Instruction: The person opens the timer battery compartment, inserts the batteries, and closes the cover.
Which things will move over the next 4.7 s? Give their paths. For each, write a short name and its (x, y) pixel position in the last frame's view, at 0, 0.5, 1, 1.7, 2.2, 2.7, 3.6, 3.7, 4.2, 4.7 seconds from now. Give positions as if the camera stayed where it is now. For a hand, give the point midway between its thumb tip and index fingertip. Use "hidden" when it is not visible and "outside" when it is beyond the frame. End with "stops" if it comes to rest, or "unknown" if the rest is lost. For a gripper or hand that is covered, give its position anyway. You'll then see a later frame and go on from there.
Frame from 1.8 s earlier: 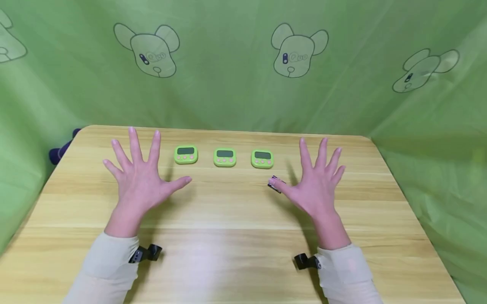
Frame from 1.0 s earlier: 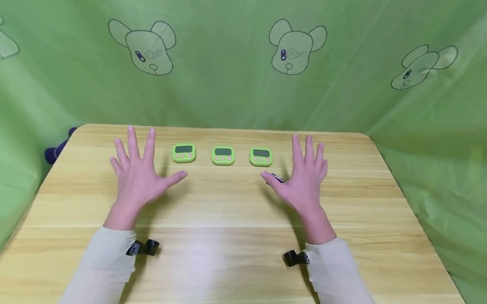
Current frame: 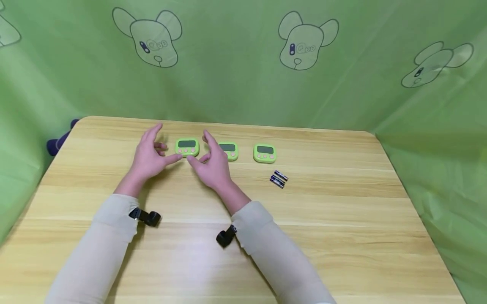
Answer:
green digital timer: (187, 148) (187, 148) (186, 148) (185, 157) (201, 168) (227, 172) (227, 178) stops
left hand: (185, 140) (188, 148) (190, 151) (190, 160) (207, 171) (230, 174) (233, 173) stops
right hand: (210, 143) (208, 145) (206, 148) (204, 158) (221, 170) (246, 177) (249, 176) (250, 173) (245, 175) (245, 174)

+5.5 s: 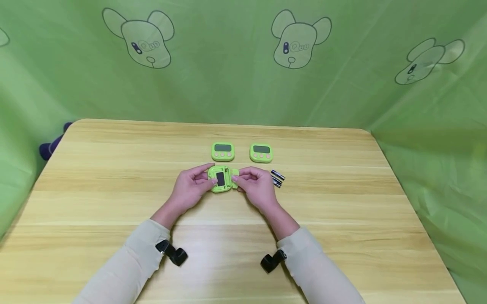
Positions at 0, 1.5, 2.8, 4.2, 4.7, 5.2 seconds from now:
green battery cover: (235, 178) (254, 199) (254, 199) hidden hidden hidden
dark AAA battery: (276, 183) (274, 182) (256, 183) (227, 178) stops
right hand: (246, 176) (286, 186) (266, 184) (237, 183) (239, 178) (238, 177)

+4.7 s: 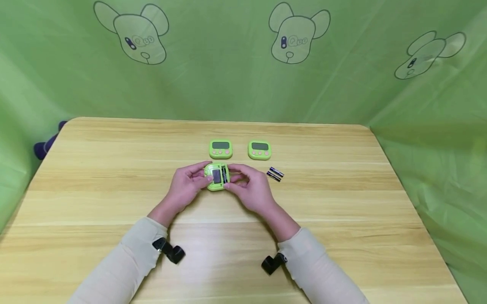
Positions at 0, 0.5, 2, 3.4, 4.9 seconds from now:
green digital timer: (217, 177) (217, 178) (217, 178) (217, 179) (207, 168)
green battery cover: hidden hidden (246, 195) (226, 178) hidden
left hand: (224, 170) (225, 171) (225, 172) (225, 172) (208, 163)
right hand: (238, 176) (237, 175) (257, 190) (238, 174) (227, 173)

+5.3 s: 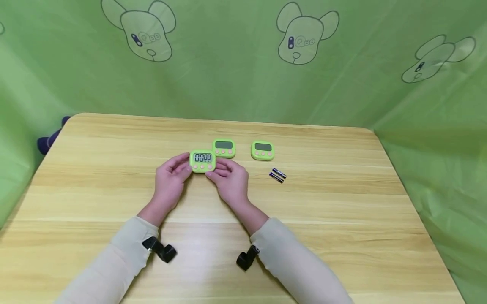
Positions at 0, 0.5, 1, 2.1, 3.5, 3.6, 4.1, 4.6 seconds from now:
green digital timer: (202, 161) (187, 151) (184, 147) stops
green digital timer: (224, 149) (224, 149) (224, 149) (224, 149) (223, 148) (223, 148) (223, 153) (224, 164)
left hand: (203, 160) (190, 151) (187, 148) (195, 158) (227, 148) (227, 148) (227, 153) (226, 164)
right hand: (222, 165) (208, 154) (205, 150) (218, 167) (243, 150) (243, 151) (243, 156) (244, 167)

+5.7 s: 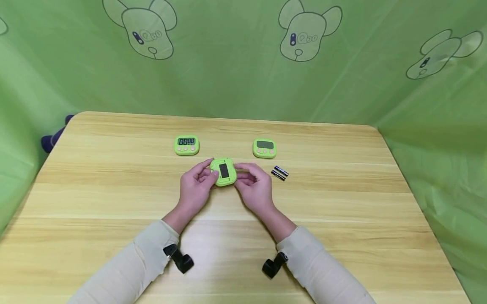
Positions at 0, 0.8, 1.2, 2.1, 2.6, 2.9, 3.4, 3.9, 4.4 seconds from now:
green battery cover: (232, 170) (231, 172) (233, 171) (241, 174) stops
dark AAA battery: (279, 175) (279, 175) (279, 175) (279, 175) (279, 175) (279, 175) (277, 178) (270, 175) (254, 177)
right hand: (246, 172) (241, 170) (242, 170) (252, 174) (269, 181) (282, 180) (288, 179) (281, 176) (265, 177)

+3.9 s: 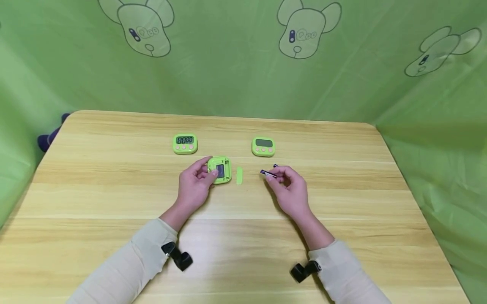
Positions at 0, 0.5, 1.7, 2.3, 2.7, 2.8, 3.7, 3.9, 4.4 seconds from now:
dark AAA battery: (269, 174) (253, 176) (227, 168) stops
right hand: (280, 175) (264, 176) (240, 172) (239, 173) (239, 172) (239, 170) (239, 169) (244, 169) (249, 173)

